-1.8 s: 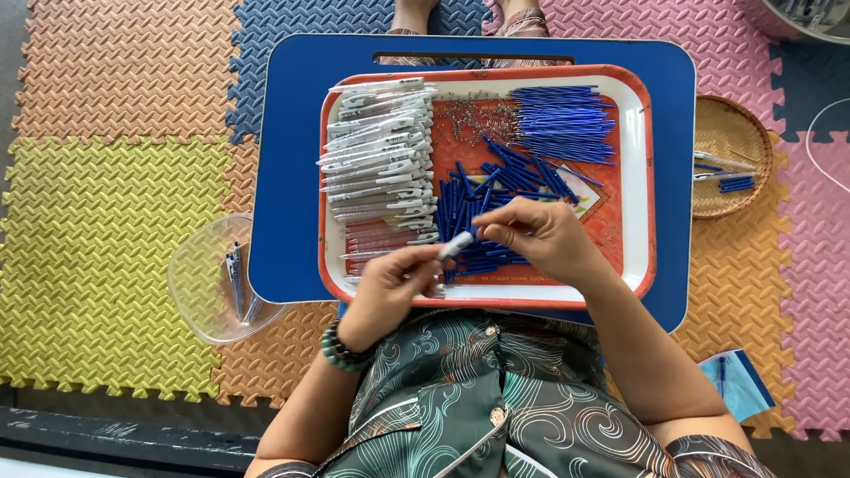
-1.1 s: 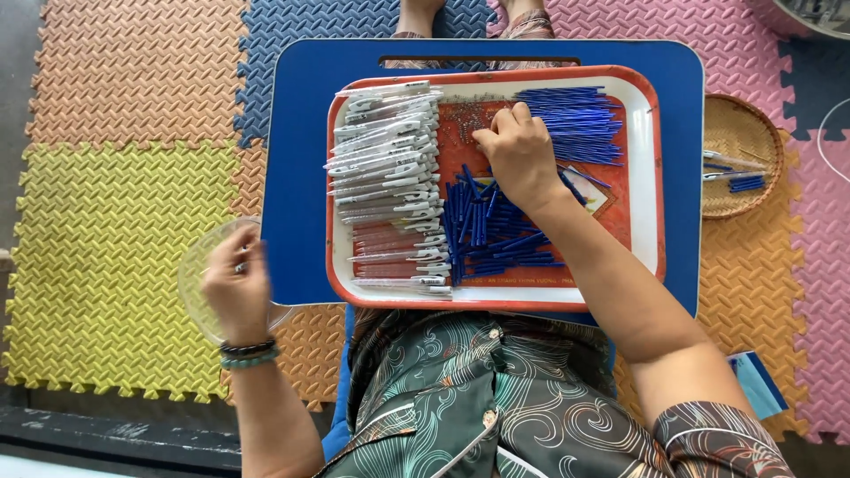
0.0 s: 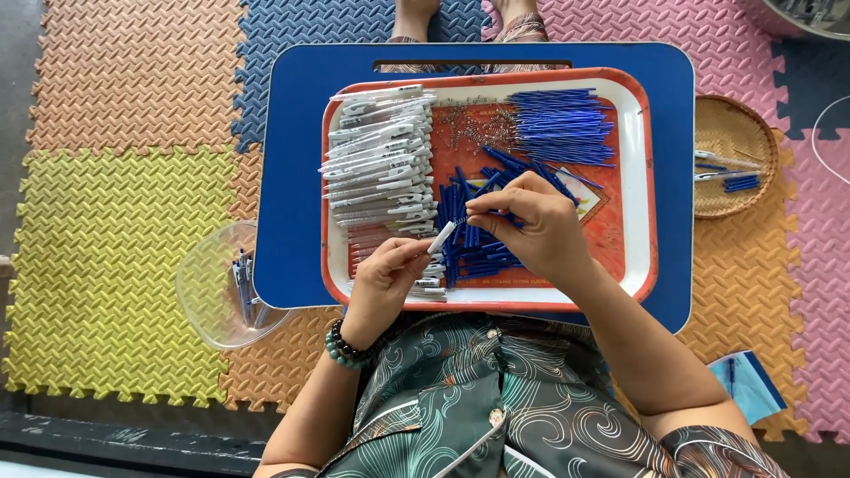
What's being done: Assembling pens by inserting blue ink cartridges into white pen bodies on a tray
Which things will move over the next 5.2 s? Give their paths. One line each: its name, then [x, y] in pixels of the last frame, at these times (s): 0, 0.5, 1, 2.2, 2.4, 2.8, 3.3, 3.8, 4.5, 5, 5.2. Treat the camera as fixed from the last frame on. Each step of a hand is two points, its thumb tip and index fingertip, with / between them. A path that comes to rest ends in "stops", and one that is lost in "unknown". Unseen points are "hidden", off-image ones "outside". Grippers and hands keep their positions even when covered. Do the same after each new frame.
white pen body: [437, 243] [443, 246] [404, 237] [449, 239] [452, 239] [457, 237] [440, 232] [441, 226] [444, 232] [456, 225] [464, 228]
thin blue ink cartridge: hidden hidden hidden [514, 211] [515, 214] [483, 215] hidden hidden hidden hidden hidden
blue pen plunger: hidden hidden hidden hidden hidden hidden hidden hidden [474, 188] [478, 197] [489, 199]
left hand: [427, 257]/[435, 241] [431, 261]/[439, 245] [406, 247]/[412, 232] [445, 253]/[450, 232] [446, 254]/[451, 233] [443, 250]/[453, 232] [432, 248]/[438, 224] [432, 245]/[437, 223] [435, 248]/[441, 226] [440, 246]/[450, 224] [444, 249]/[453, 226]
right hand: [472, 217]/[471, 205] [478, 224]/[473, 213] [539, 193]/[533, 185] [570, 205]/[599, 186] [568, 208]/[597, 187] [495, 200]/[498, 173] [471, 180]/[474, 169] [489, 190]/[477, 175] [477, 191]/[480, 160] [486, 182]/[488, 169] [502, 182]/[505, 176]

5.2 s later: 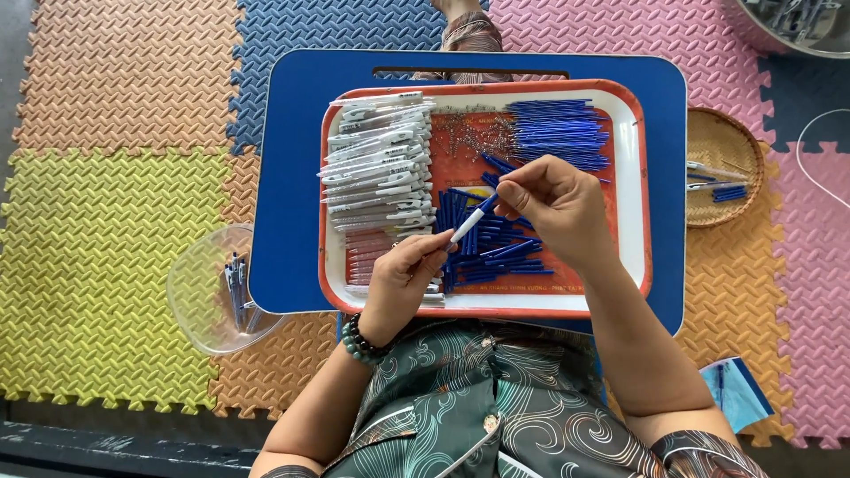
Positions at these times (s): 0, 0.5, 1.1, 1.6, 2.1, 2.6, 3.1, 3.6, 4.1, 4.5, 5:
white pen body: [462, 231] [455, 243] [458, 245] [217, 242] hidden hidden hidden hidden hidden hidden hidden
white pen body: hidden hidden hidden hidden hidden hidden [428, 229] [450, 238] [456, 242] [432, 245] [467, 250]
thin blue ink cartridge: hidden hidden hidden hidden hidden hidden hidden hidden hidden [588, 177] [573, 229]
small metal spring: hidden hidden hidden hidden hidden [488, 167] [485, 167] [464, 214] [466, 225] hidden hidden
left hand: [442, 252]/[452, 230] [439, 263]/[448, 245] [437, 266]/[446, 248] [215, 265]/[212, 252] [347, 263]/[356, 255] [409, 288]/[408, 285] [419, 242]/[428, 229] [437, 252]/[444, 234] [444, 257]/[451, 237] [446, 261]/[441, 234] [471, 267]/[467, 238]
right hand: [500, 186]/[502, 181] [489, 205]/[483, 208] [484, 216]/[477, 212] [519, 162]/[517, 155] [478, 161]/[481, 156] [495, 164]/[500, 158] [490, 167]/[495, 162] [468, 213]/[473, 198] [469, 230]/[467, 224] [594, 181]/[600, 181] [597, 205]/[609, 198]

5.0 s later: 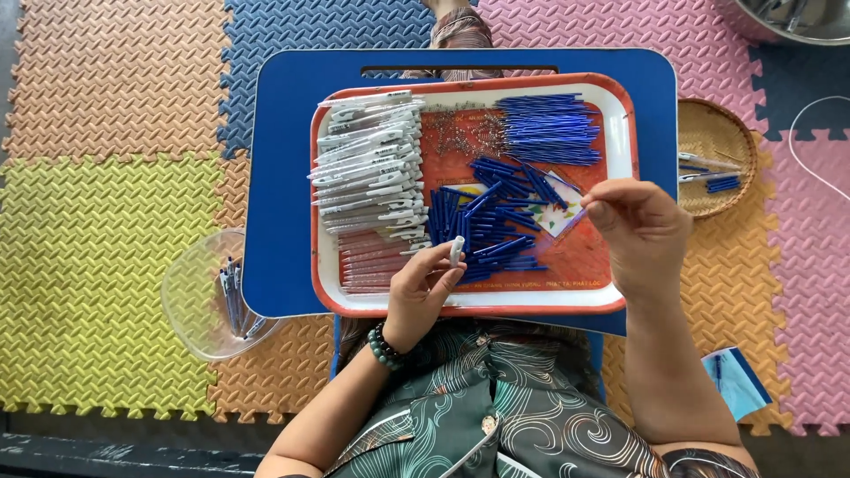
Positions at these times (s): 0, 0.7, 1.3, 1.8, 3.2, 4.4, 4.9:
white pen body: [456, 252] [460, 263] [452, 259] [449, 255] [456, 251] [467, 235] [469, 235]
thin blue ink cartridge: [560, 228] [490, 232] hidden hidden hidden hidden hidden
blue pen plunger: hidden hidden hidden [464, 198] [465, 217] [483, 197] [483, 198]
right hand: [583, 204]/[595, 197] [511, 204]/[524, 198] [472, 193]/[467, 179] [477, 213]/[477, 209] [458, 234]/[462, 192] [487, 191]/[492, 164] [488, 198]/[491, 166]

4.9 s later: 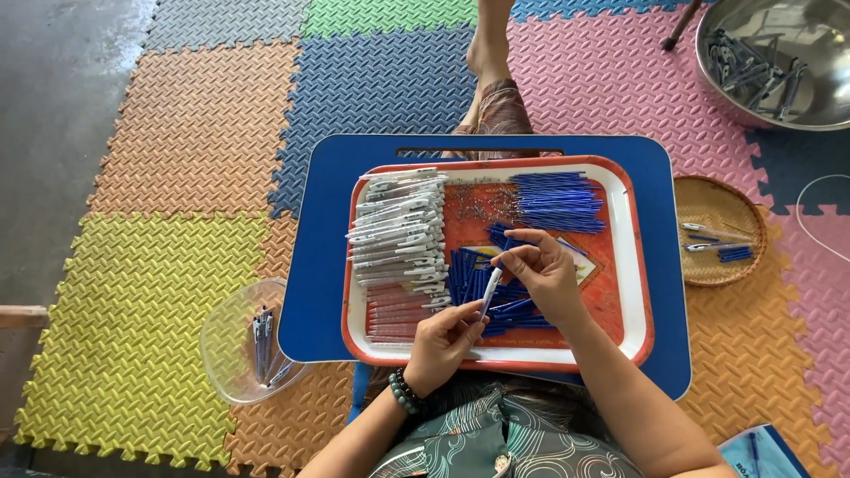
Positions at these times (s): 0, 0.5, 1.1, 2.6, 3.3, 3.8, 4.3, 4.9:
white pen body: [489, 293] [490, 292] [488, 287] [466, 243] [451, 254] [244, 330] hidden hidden
blue pen plunger: [502, 260] [506, 260] [505, 256] [490, 210] [470, 223] hidden hidden hidden
left hand: [482, 331]/[482, 301] [481, 330]/[483, 302] [475, 316]/[480, 295] [441, 280]/[449, 257] [430, 294]/[434, 271] [240, 356]/[237, 346] [404, 324]/[412, 322] [417, 327]/[426, 317]
right hand: [506, 260]/[508, 233] [512, 256]/[514, 239] [512, 241]/[513, 231] [495, 203]/[491, 208] [477, 215]/[474, 221] [487, 236]/[491, 233] [488, 226]/[495, 224] [498, 212]/[502, 221]

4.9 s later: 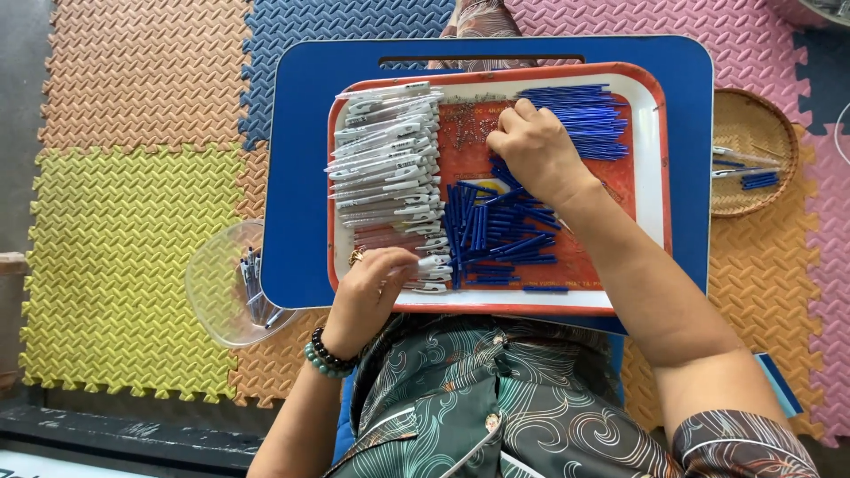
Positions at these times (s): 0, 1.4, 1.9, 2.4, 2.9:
white pen body: [414, 267] [451, 248] [439, 247] [447, 253] [462, 269]
thin blue ink cartridge: hidden hidden [554, 202] [500, 216] [512, 227]
left hand: [408, 269]/[418, 259] [445, 256]/[447, 237] [435, 253]/[440, 229] [444, 260]/[449, 234] [456, 279]/[468, 257]
right hand: [498, 132]/[504, 143] [457, 223]/[453, 216] [585, 188]/[590, 187] [542, 210]/[537, 212] [548, 196]/[535, 197]

